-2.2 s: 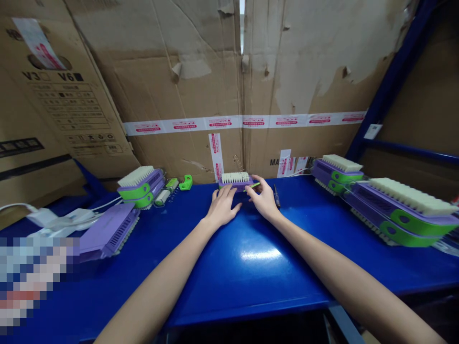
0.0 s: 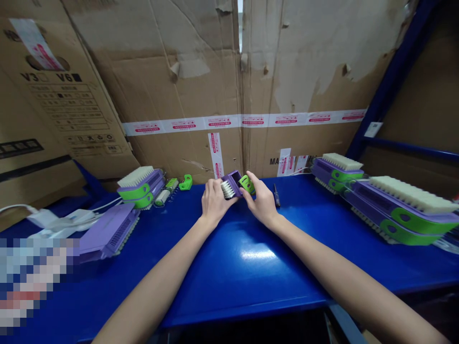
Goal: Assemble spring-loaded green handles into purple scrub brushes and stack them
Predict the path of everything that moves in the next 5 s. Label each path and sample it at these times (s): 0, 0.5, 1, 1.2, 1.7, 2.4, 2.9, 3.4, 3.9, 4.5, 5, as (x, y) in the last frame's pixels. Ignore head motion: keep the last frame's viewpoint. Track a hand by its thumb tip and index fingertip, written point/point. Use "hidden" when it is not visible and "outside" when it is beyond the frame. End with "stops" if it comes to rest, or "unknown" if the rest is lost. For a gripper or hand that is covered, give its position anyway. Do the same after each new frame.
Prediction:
purple scrub brush with white bristles: (229, 186) (234, 188) (234, 189) (235, 190) (238, 186) stops
green plastic end handle: (246, 183) (246, 184) (240, 189) (240, 190) (240, 191) (240, 188) (237, 189) (236, 189) (238, 188) (239, 193) (241, 193)
left hand: (235, 195)/(223, 182) (239, 197)/(230, 176) (240, 195)/(226, 177) (240, 196)/(228, 175) (233, 196)/(231, 183) (235, 193)/(226, 180) (235, 195)/(228, 182) (234, 194)/(227, 181) (235, 193)/(228, 181) (229, 197)/(225, 180) (171, 189)/(167, 186)
right hand: (243, 190)/(245, 171) (244, 189)/(243, 173) (240, 193)/(237, 182) (239, 193)/(237, 183) (240, 196)/(236, 184) (243, 191)/(238, 184) (242, 192)/(238, 186) (240, 195)/(235, 188) (242, 195)/(239, 183) stops

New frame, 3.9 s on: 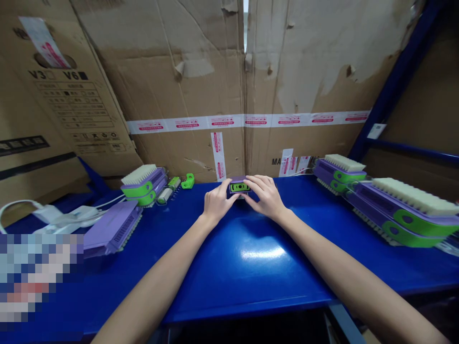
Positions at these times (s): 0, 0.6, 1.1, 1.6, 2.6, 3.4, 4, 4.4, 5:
white and green insert: (166, 195) (166, 195) hidden hidden hidden (209, 177) (222, 191) (222, 189) (220, 186)
left hand: (237, 193)/(231, 180) (231, 196)/(227, 179) (174, 187)/(169, 184) (170, 191)/(166, 187) unknown
right hand: (245, 194)/(242, 182) (246, 196)/(242, 177) (247, 197)/(242, 179) (248, 196)/(242, 179) (247, 197)/(241, 180) (245, 199)/(240, 181) (244, 200)/(239, 183) (241, 203)/(240, 182) (245, 197)/(245, 177)

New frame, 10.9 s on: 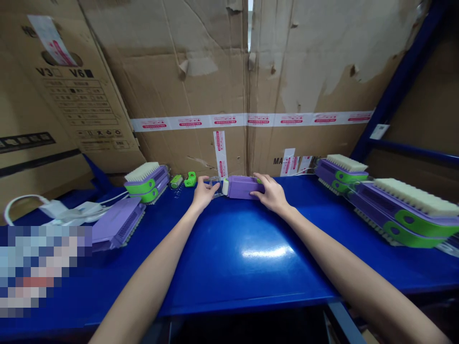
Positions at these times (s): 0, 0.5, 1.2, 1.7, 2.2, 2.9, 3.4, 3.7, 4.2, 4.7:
clear plastic end cap: (214, 187) (222, 188) (226, 190) (227, 189) (222, 183) (224, 183) (218, 187) stops
left hand: (220, 183)/(210, 178) (229, 189)/(223, 180) (232, 198)/(229, 180) (232, 195)/(228, 177) (239, 199)/(221, 171) (237, 198)/(222, 171) (233, 186)/(222, 184) (228, 183)/(223, 184) (227, 185)/(224, 183) (233, 185)/(226, 186)
right hand: (252, 191)/(252, 174) (253, 192)/(252, 174) (255, 192)/(254, 173) (256, 190)/(257, 171) (251, 187)/(256, 172) (252, 188)/(255, 174) (248, 190)/(249, 177) (254, 181)/(260, 177) stops

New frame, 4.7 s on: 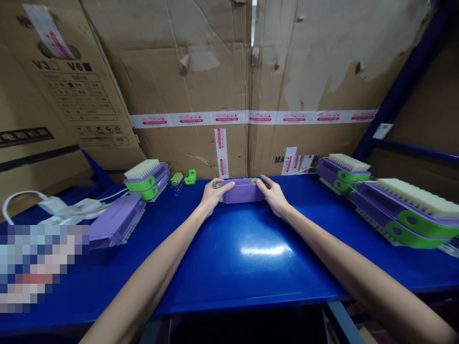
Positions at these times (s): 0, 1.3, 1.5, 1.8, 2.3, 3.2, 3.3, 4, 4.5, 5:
green plastic end handle: (256, 182) (262, 179) (264, 184) (264, 191) (263, 199) (262, 201) (262, 203) (262, 202) (259, 199) (258, 197)
clear plastic end cap: (219, 184) (222, 182) (222, 183) (224, 188) (223, 192) (224, 190) (224, 192) (225, 192) (222, 189) (222, 187)
left hand: (234, 183)/(227, 184) (234, 182)/(230, 177) (234, 180)/(231, 180) (221, 171)/(229, 179) (225, 182)/(229, 181) (227, 177)/(228, 181) (226, 178)/(228, 182) (227, 180)/(228, 182) (225, 181)/(222, 178) (223, 180)/(224, 178)
right hand: (257, 180)/(258, 174) (260, 178)/(258, 171) (265, 172)/(256, 174) (264, 181)/(257, 179) (264, 178)/(259, 175) (264, 175)/(257, 179) (263, 176)/(256, 179) stops

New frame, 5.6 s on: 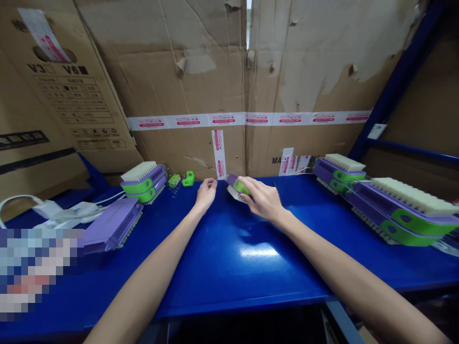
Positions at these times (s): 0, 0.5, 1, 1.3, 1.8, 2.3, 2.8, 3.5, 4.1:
purple scrub brush with white bristles: (237, 187) (229, 193) (230, 193) (230, 194) (234, 198) (215, 210) (185, 223) (112, 234) (116, 228)
green plastic end handle: (242, 189) (229, 210) (232, 209) (230, 209) (232, 215) (209, 225) (173, 246) (95, 253) (100, 248)
clear plastic end cap: (225, 179) (226, 179) (227, 178) (229, 178) (237, 181) (220, 191) (205, 200) (139, 204) (139, 201)
purple scrub brush without handles: (112, 226) (112, 226) (112, 226) (116, 222) (195, 198) (211, 176) stops
left hand: (216, 181)/(216, 180) (215, 185)/(211, 187) (194, 187)/(183, 187) (138, 212)/(122, 221) (195, 205)/(201, 193) (227, 184)/(227, 179) (198, 216)/(203, 199) (131, 213)/(135, 202) (142, 201)/(138, 195)
right hand: (242, 196)/(236, 179) (226, 219)/(224, 199) (229, 214)/(227, 192) (229, 213)/(226, 193) (227, 219)/(227, 195) (232, 217)/(224, 190) (242, 203)/(239, 196) stops

